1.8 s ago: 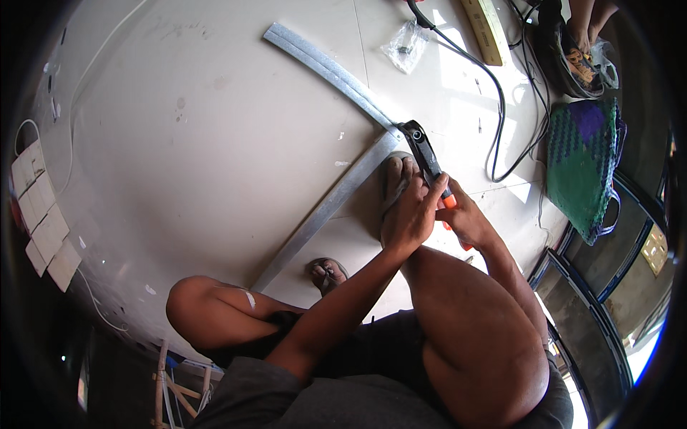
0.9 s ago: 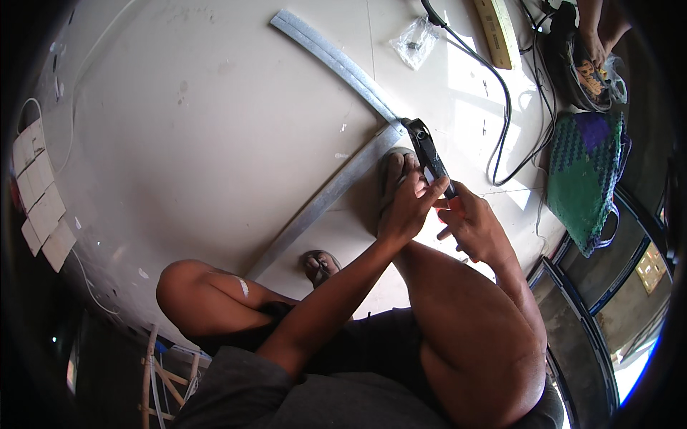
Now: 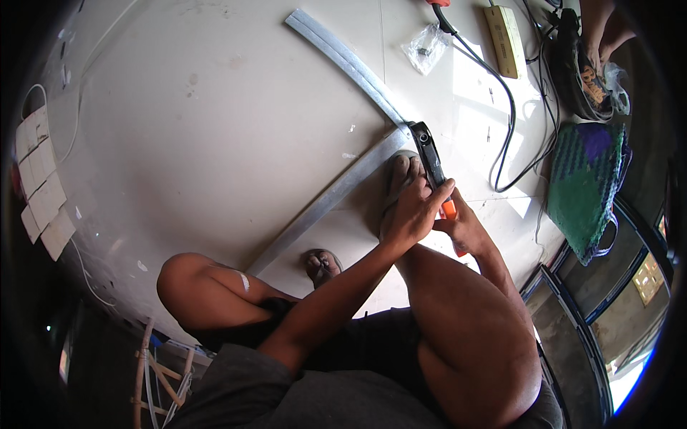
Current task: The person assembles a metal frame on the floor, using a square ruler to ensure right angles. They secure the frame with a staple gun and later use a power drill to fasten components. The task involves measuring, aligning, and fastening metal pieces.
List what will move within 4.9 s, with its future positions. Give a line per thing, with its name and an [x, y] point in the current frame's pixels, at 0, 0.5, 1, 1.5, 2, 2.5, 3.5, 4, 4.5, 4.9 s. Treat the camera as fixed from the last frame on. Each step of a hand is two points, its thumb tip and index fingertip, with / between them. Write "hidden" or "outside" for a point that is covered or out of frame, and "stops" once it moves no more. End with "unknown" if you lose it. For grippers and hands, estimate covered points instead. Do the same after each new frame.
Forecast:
L-shaped metal frame: [367, 163] [367, 163] [367, 163] [367, 163] [367, 163] [367, 163] [373, 156] [365, 143] [348, 5] [370, 19]
orange-handled rivet gun: [432, 161] [433, 162] [440, 163] [433, 161] [435, 163] [434, 161] [528, 184] [499, 158] stops
left hand: [450, 180]/[443, 193] [447, 184]/[437, 191] [441, 177]/[441, 189] [445, 180]/[442, 187] [452, 184]/[440, 204] [450, 185]/[434, 191] [382, 169]/[366, 146] [374, 157]/[359, 137] outside outside
right hand: [429, 223]/[440, 182] [427, 200]/[429, 188] [454, 215]/[452, 213] [447, 210]/[448, 199] [433, 217]/[438, 190] [433, 203]/[437, 194] [526, 214]/[516, 216] [481, 191]/[485, 191] [348, 157]/[371, 108] [361, 122]/[388, 82]

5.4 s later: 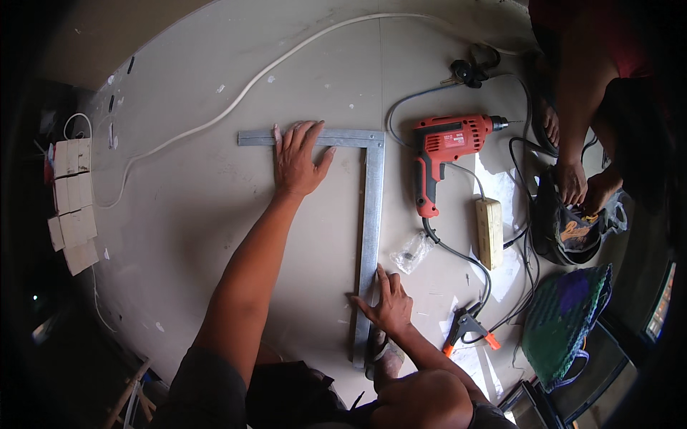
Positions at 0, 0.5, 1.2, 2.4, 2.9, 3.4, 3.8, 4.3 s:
L-shaped metal frame: [374, 198] [372, 209] [364, 206] [340, 204] [340, 209] [341, 201] [363, 209] [393, 232]
left hand: [330, 150]/[319, 124] [332, 164]/[322, 137] [324, 157]/[316, 129] [249, 131]/[237, 112] [247, 128]/[236, 111] [246, 135]/[237, 118] [256, 151]/[247, 127] [254, 155]/[237, 134]
right hand: [356, 301]/[382, 265] [356, 309]/[380, 276] [351, 304]/[374, 272] [343, 358]/[361, 362] [343, 359]/[360, 360] [345, 360]/[362, 361] [349, 366]/[363, 364] [355, 370]/[375, 369]

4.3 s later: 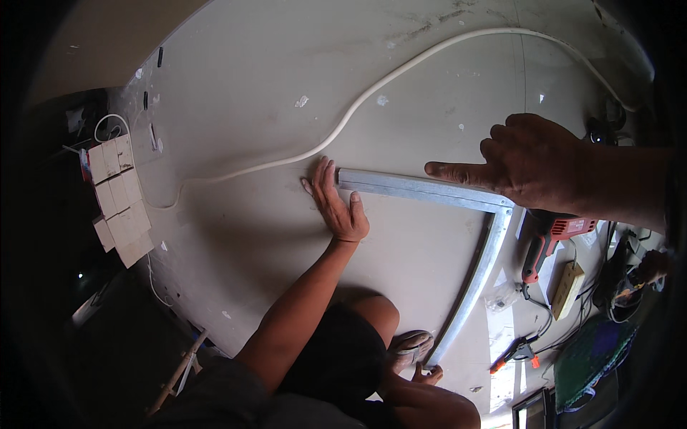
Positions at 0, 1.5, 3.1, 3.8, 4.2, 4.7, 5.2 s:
L-shaped metal frame: [485, 263] [481, 240] [483, 256] [481, 242] [488, 256] [504, 247] [492, 251]
left hand: [357, 193]/[331, 163] [373, 161]/[353, 153] [358, 202]/[342, 184] [344, 191]/[336, 168] [346, 197]/[338, 171] [354, 197]/[345, 169] [348, 197]/[339, 170]
right hand: [418, 365]/[435, 365] [431, 354]/[442, 357] [436, 348]/[451, 346] [429, 362]/[447, 358] [455, 323]/[475, 316] [486, 246]/[510, 240] [476, 253]/[505, 243]

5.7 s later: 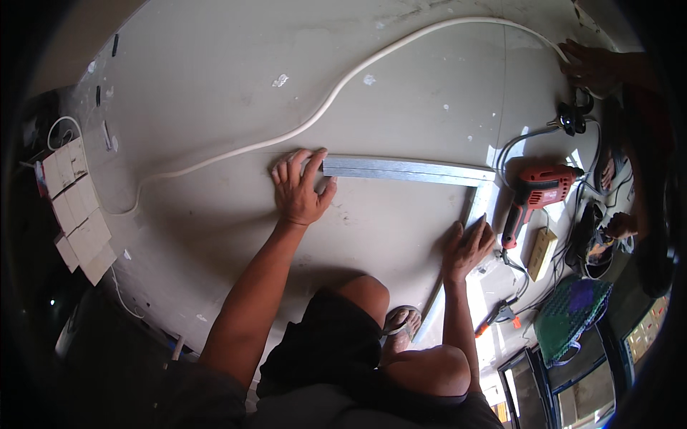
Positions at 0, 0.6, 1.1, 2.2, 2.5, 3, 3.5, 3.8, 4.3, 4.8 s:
L-shaped metal frame: [477, 220] [469, 220] [457, 221] [448, 230] [445, 216] [445, 216] [428, 227] [428, 223] [426, 218] [431, 213]
left hand: [333, 178]/[322, 151] [325, 176]/[314, 148] [318, 166]/[302, 136] [400, 181]/[414, 162] [368, 216]/[370, 193] [372, 198]/[377, 182] [377, 124]/[371, 87] [376, 132]/[375, 101] [340, 121]/[330, 93] [340, 133]/[325, 107]
right hand: [459, 225]/[484, 215] [456, 225]/[481, 213] [439, 274]/[477, 268] [414, 310]/[433, 291] [407, 216]/[447, 181] [419, 311]/[434, 306] [397, 334]/[414, 335] [397, 334]/[411, 334] [397, 335]/[412, 335] [399, 335]/[420, 337]

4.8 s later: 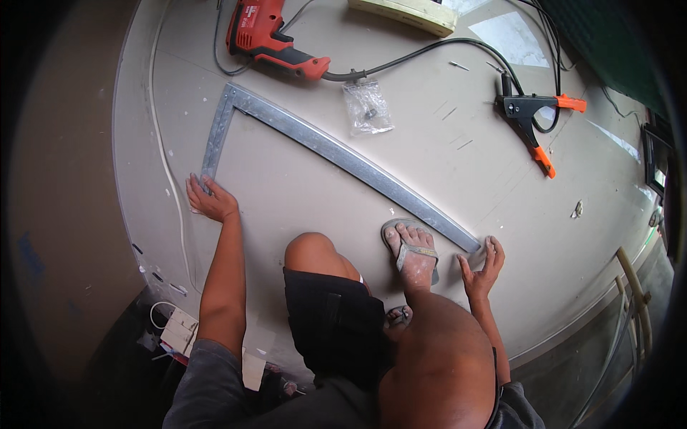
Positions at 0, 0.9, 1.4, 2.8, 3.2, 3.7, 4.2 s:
L-shaped metal frame: [306, 135] [288, 103] [291, 103] [296, 100] [298, 100] [296, 97] [294, 95]
left hand: [205, 177]/[192, 176] [213, 181]/[202, 177] [208, 199]/[208, 196] [209, 197]/[205, 193] [210, 195]/[206, 193] [210, 195]/[205, 192] [205, 195]/[198, 196]
right hand: [460, 255]/[485, 239] [289, 132]/[264, 118] [303, 123]/[276, 95] [280, 124]/[268, 97] [273, 123]/[267, 97] [264, 107]/[271, 97] [266, 106]/[271, 93]

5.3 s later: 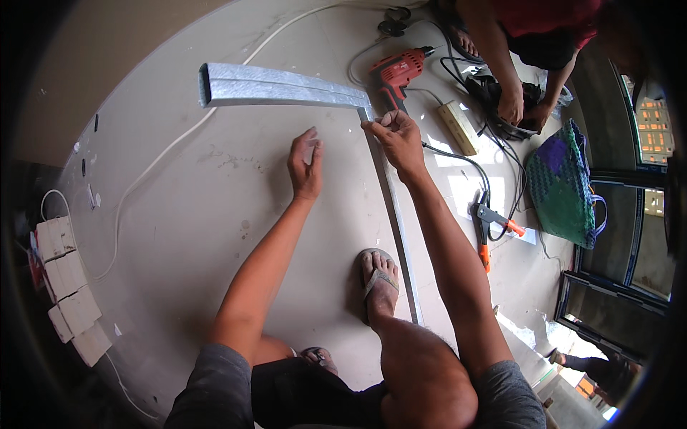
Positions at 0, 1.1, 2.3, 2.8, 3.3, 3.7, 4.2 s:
L-shaped metal frame: [378, 153] [398, 236] [396, 246] [401, 248] [395, 249] [400, 250] [396, 243]
left hand: [320, 143]/[311, 128] [385, 207]/[387, 207] [382, 217]/[378, 218] [384, 218]/[379, 219] [381, 222]/[371, 217] [381, 225]/[377, 221] [385, 230]/[376, 226]
right hand: [366, 123]/[383, 127] [392, 215]/[391, 215] [385, 224]/[383, 221] [389, 224]/[389, 222] [381, 226]/[380, 223] [387, 229]/[386, 224] [371, 104]/[414, 75]

